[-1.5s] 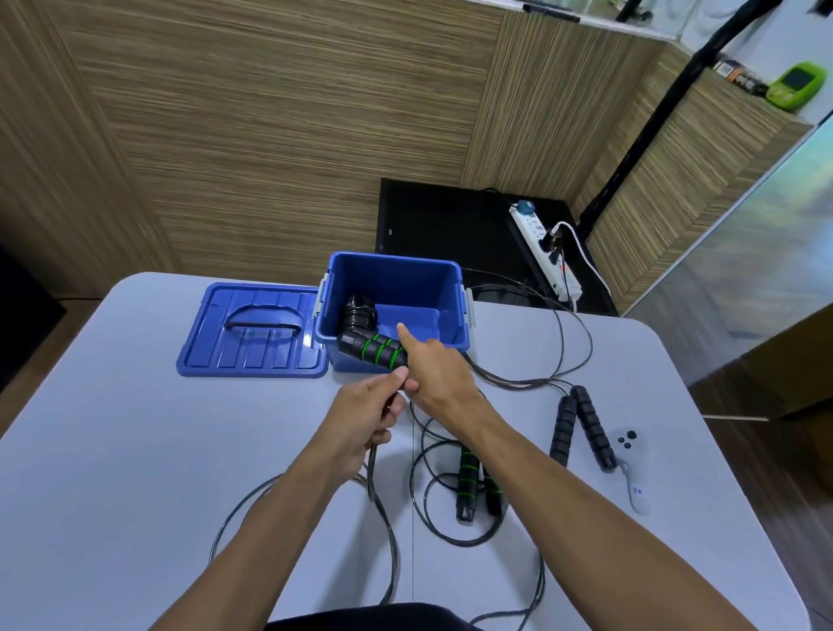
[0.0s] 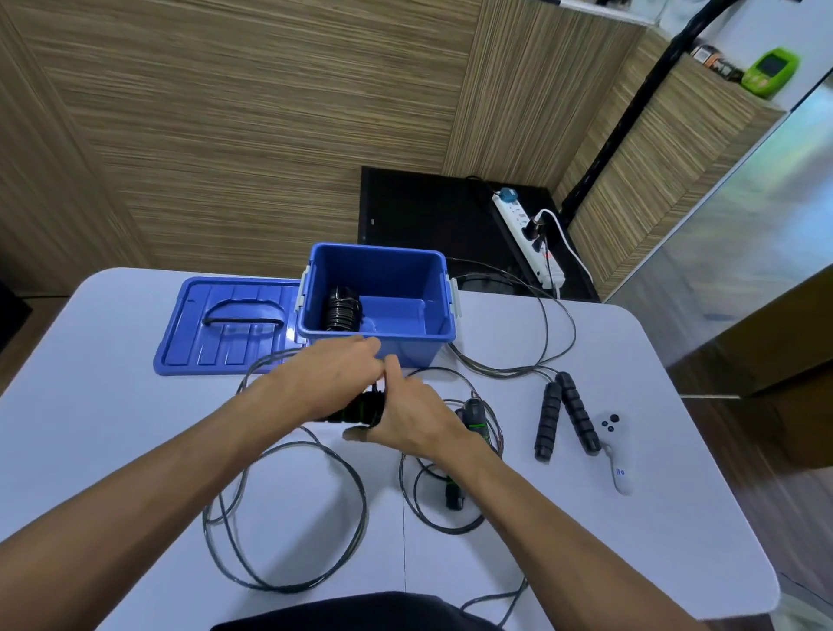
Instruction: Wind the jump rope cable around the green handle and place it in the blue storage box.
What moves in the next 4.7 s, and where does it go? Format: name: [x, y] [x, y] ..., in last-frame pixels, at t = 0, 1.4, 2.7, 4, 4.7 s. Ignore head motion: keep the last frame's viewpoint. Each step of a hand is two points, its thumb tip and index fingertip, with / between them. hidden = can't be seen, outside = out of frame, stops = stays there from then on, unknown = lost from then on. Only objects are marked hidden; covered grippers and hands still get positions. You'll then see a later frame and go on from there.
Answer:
jump rope with green-striped black handles: [366, 407] [379, 363] [396, 392] [390, 384] [358, 430]
left hand: [359, 373]/[371, 369] [384, 395]/[387, 426] [353, 388]/[377, 366] [378, 404]/[384, 412] [359, 378]/[356, 378]
right hand: [349, 430]/[378, 378] [391, 389]/[393, 349] [372, 398]/[379, 360] [379, 419]/[395, 391] [340, 462]/[372, 412]

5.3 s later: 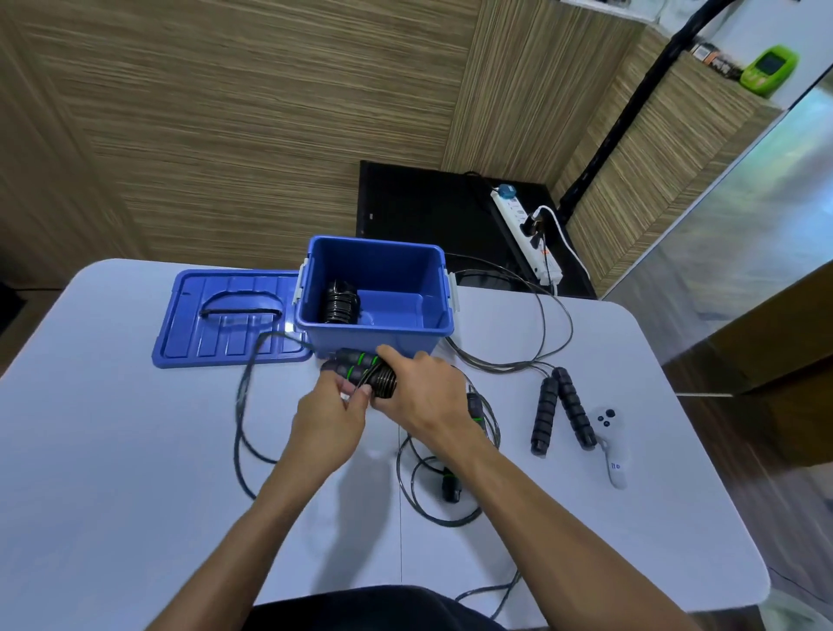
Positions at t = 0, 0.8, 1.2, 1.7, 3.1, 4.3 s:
jump rope with green-striped black handles: [376, 375] [383, 368] [384, 378] [387, 413] [390, 367] [473, 331]
left hand: [366, 382]/[353, 392] [371, 388]/[367, 426] [372, 405]/[369, 420] [356, 399]/[396, 374] [383, 382]/[371, 364] [375, 408]/[357, 421]
right hand: [367, 386]/[379, 345] [373, 381]/[399, 353] [370, 400]/[388, 351] [364, 439]/[366, 378] [376, 379]/[390, 335] [458, 338]/[478, 322]

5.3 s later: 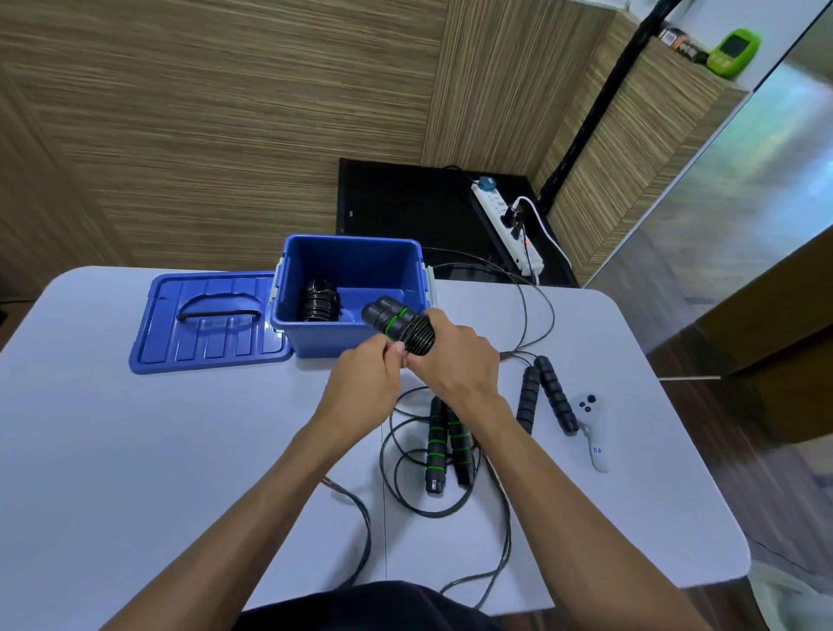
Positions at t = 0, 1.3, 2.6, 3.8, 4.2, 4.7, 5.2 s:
jump rope with green-striped black handles: [413, 332] [396, 349] [370, 377] [400, 343] [407, 339] [406, 356] [358, 413]
left hand: [395, 338]/[399, 363] [350, 370]/[334, 405] [366, 335]/[352, 352] [360, 364]/[367, 381] [368, 370]/[341, 411] [359, 376]/[317, 389] [373, 361]/[333, 367]
right hand: [400, 342]/[429, 318] [371, 371]/[384, 338] [350, 383]/[379, 353] [386, 350]/[408, 310] [385, 352]/[409, 331] [380, 383]/[388, 329] [330, 440]/[356, 370]

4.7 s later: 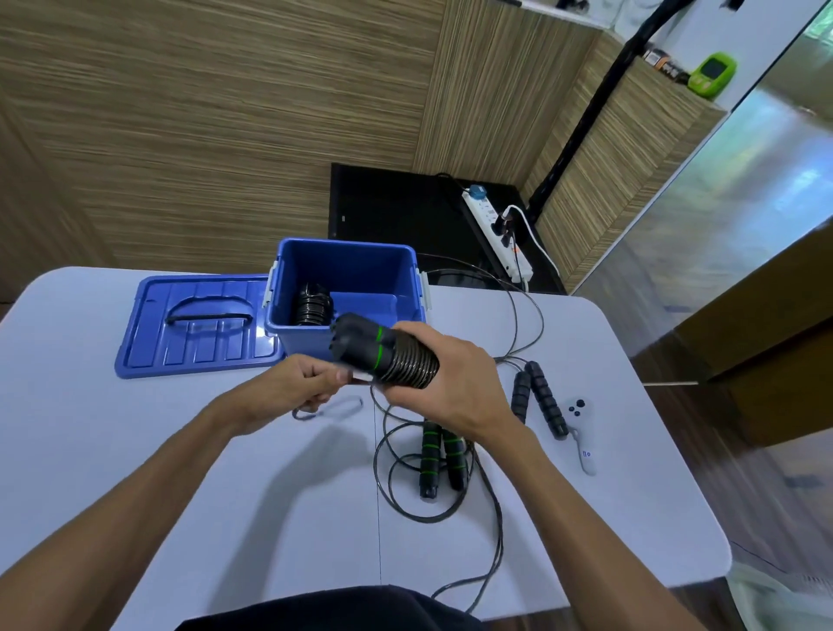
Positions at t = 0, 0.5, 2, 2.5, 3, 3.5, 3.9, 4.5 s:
jump rope with green-striped black handles: [406, 360] [357, 417] [396, 358] [395, 364] [393, 359] [391, 361] [389, 384] [330, 445]
left hand: [360, 380]/[316, 393] [371, 365]/[332, 371] [363, 376]/[354, 383] [368, 377]/[357, 360] [365, 363]/[376, 403] [358, 380]/[345, 407] [342, 419]/[339, 413] [321, 403]/[319, 407]
right hand: [380, 387]/[388, 333] [329, 444]/[354, 374] [373, 370]/[409, 337] [374, 378]/[413, 353] [374, 371]/[408, 347] [365, 383]/[392, 333] [361, 417]/[373, 356] [309, 471]/[325, 403]

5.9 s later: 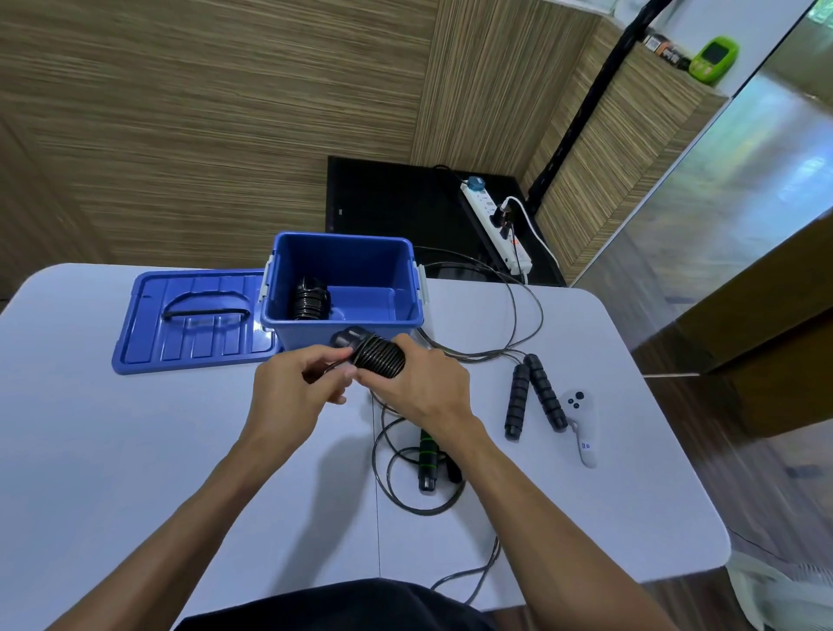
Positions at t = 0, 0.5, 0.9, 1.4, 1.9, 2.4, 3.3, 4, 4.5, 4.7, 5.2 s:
left hand: [349, 366]/[352, 347] [340, 351]/[346, 329] [347, 341]/[341, 335] [348, 340]/[353, 348] [348, 330]/[345, 336] [349, 322]/[337, 313] [361, 333]/[364, 337] [361, 369]/[355, 366] [359, 358]/[355, 348] [363, 351]/[358, 340] [356, 349]/[354, 341]
right hand: [352, 367]/[392, 357] [356, 349]/[381, 382] [364, 347]/[382, 381] [377, 346]/[396, 347] [377, 387]/[391, 326] [380, 381]/[396, 321] [394, 375]/[400, 320] [390, 397]/[397, 346] [394, 400]/[401, 346] stops

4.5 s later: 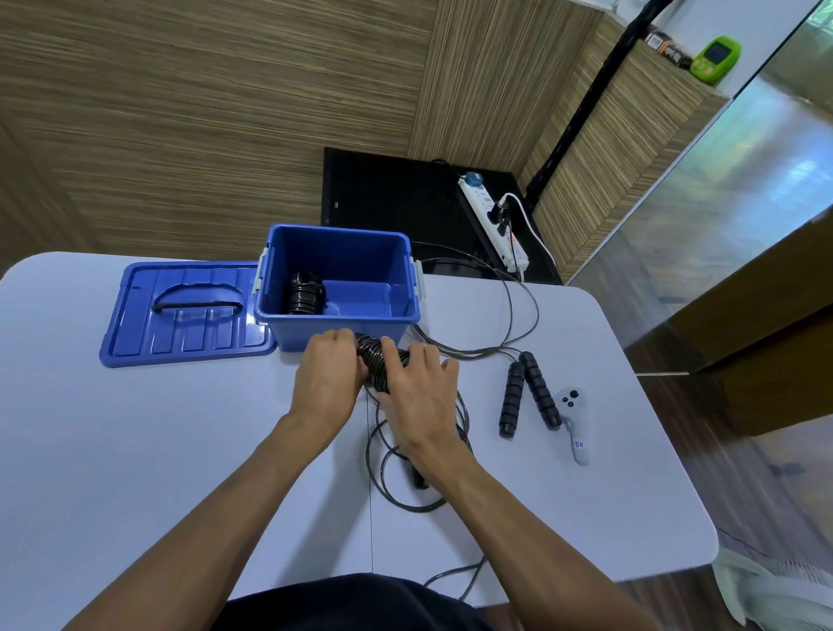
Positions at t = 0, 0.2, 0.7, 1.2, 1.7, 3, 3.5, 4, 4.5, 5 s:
jump rope with green-striped black handles: [375, 362] [379, 356] [373, 358] [372, 361] [362, 370] [369, 379] [368, 382] [367, 389] [358, 376] [350, 295]
left hand: [354, 354]/[351, 344] [358, 347]/[353, 336] [351, 346]/[350, 337] [353, 351]/[352, 340] [345, 361]/[339, 346] [353, 364]/[349, 356] [349, 375]/[340, 369] [351, 376]/[350, 377] [361, 351]/[341, 339] [305, 264]/[294, 248]
right hand: [389, 397]/[397, 343] [392, 389]/[403, 338] [391, 391]/[396, 339] [401, 409]/[396, 344] [393, 415]/[387, 347] [373, 406]/[388, 350] [375, 407]/[387, 356] [382, 414]/[384, 365] [362, 396]/[383, 338] [339, 316]/[377, 248]

